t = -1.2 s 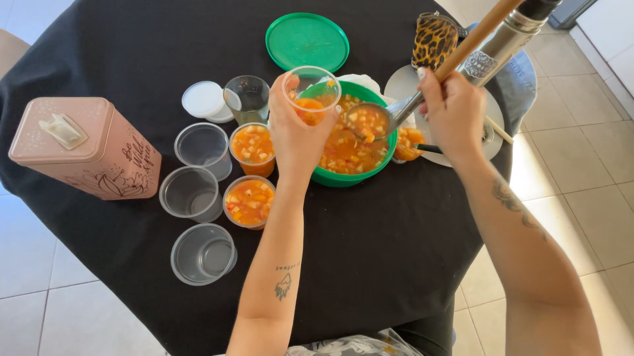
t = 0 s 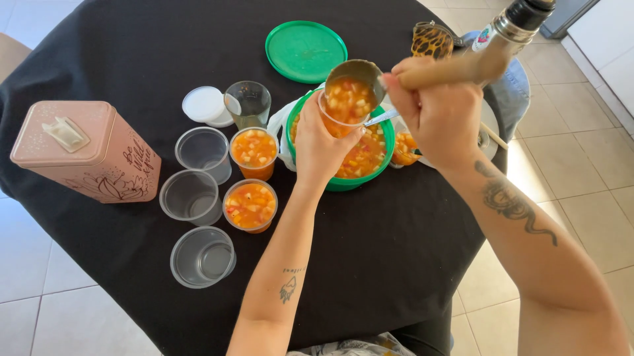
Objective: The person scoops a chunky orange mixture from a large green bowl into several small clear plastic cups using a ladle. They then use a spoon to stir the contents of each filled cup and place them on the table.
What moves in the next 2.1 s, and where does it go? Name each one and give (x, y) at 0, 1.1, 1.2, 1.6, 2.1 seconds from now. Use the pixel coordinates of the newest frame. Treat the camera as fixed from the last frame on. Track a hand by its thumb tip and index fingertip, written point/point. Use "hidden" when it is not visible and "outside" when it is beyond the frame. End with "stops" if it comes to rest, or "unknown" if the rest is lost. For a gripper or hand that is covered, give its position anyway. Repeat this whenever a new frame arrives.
clear plastic cup: (346, 107) (302, 100) (299, 99) (297, 98) (294, 97)
metal ladle with wooden handle: (406, 78) (373, 143) (361, 145) (361, 145) (365, 99)
left hand: (363, 129)/(324, 91) (325, 111)/(282, 80) (322, 110)/(278, 79) (320, 110)/(275, 78) (318, 111)/(272, 76)
right hand: (391, 73)/(397, 84) (370, 133)/(365, 125) (359, 135)/(350, 132) (361, 139)/(355, 132) (353, 102)/(360, 115)

